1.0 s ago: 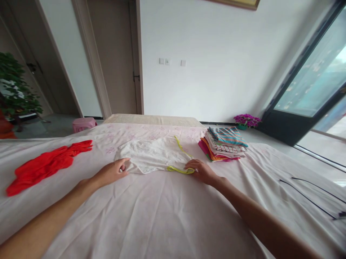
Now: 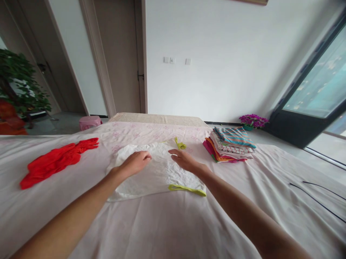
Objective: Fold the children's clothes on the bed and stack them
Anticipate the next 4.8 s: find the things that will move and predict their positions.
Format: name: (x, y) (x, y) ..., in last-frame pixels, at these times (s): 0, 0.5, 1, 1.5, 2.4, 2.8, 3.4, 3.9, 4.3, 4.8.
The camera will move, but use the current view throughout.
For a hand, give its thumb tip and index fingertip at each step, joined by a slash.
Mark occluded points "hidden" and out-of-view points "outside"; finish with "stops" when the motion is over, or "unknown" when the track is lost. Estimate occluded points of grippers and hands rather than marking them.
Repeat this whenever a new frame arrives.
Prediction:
left hand: (152, 158)/(155, 157) (126, 155)/(124, 149) (127, 148)/(126, 147) (120, 147)/(121, 141) (134, 148)/(132, 143) (161, 153)/(160, 146) (154, 156)/(151, 147) (129, 176)/(123, 165) (105, 194)/(99, 179) (101, 192)/(102, 181)
right hand: (173, 157)/(168, 153) (171, 164)/(170, 154) stops

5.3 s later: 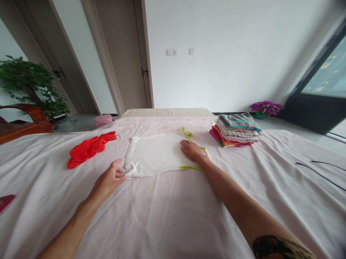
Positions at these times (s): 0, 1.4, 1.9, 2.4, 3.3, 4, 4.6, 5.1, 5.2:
left hand: (126, 175)/(122, 160) (130, 177)/(131, 166) (150, 159)/(147, 153) (137, 153)/(130, 148) (145, 141)/(140, 137) (176, 158)/(175, 149) (147, 161)/(145, 151) stops
right hand: (182, 148)/(180, 143) (183, 148)/(180, 144) (183, 147)/(181, 144) (183, 147)/(181, 144) (183, 147)/(181, 144) (185, 147)/(182, 144) (186, 147)/(182, 144) (196, 145)/(198, 146) (196, 148)/(198, 147)

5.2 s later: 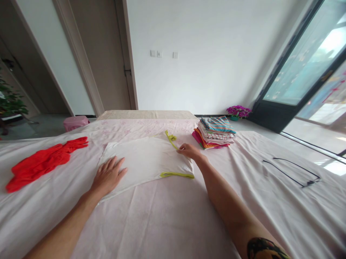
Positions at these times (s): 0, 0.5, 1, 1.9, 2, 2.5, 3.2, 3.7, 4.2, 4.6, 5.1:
white children's tank top with lime trim and colorful print: (143, 162) (143, 161) (142, 162) (140, 161) (139, 162) (139, 162) (137, 156) (136, 154) (138, 152) (137, 152) (137, 157)
left hand: (124, 170)/(123, 159) (123, 170)/(123, 160) (124, 170)/(123, 160) (124, 170)/(123, 161) (124, 169)/(123, 161) (124, 168)/(125, 168) (112, 168)/(110, 172) (115, 178)/(118, 177) (112, 149)/(109, 147) (106, 160)/(109, 153) (101, 170)/(108, 163)
right hand: (178, 151)/(180, 151) (186, 154)/(189, 150) (181, 152)/(178, 147) (164, 164)/(159, 161) (164, 166)/(159, 163) (169, 170)/(159, 166) (166, 149)/(165, 151) (165, 151)/(164, 152) (164, 145)/(164, 142) (166, 148)/(165, 144) (166, 150)/(164, 146)

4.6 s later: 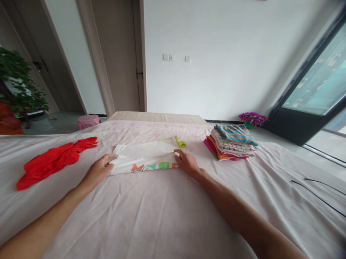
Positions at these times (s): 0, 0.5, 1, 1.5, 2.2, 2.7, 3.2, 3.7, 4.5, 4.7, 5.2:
left hand: (114, 164)/(116, 157) (108, 176)/(115, 169) (138, 182)/(140, 169) (126, 175)/(128, 164) (128, 178)/(137, 169) (129, 178)/(137, 169) (129, 179)/(138, 172) stops
right hand: (177, 156)/(175, 151) (177, 159)/(175, 154) (163, 176)/(159, 163) (167, 172)/(166, 159) stops

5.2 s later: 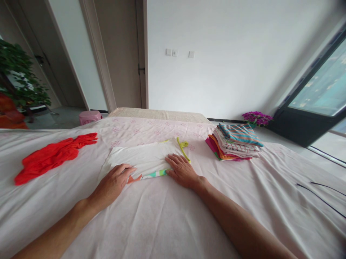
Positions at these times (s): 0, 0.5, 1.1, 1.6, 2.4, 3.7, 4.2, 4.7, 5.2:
left hand: (127, 177)/(137, 170) (126, 176)/(135, 167) (126, 175)/(127, 167) (126, 175)/(128, 168) (125, 175)/(129, 166) (126, 176)/(130, 165) (124, 176)/(127, 163) stops

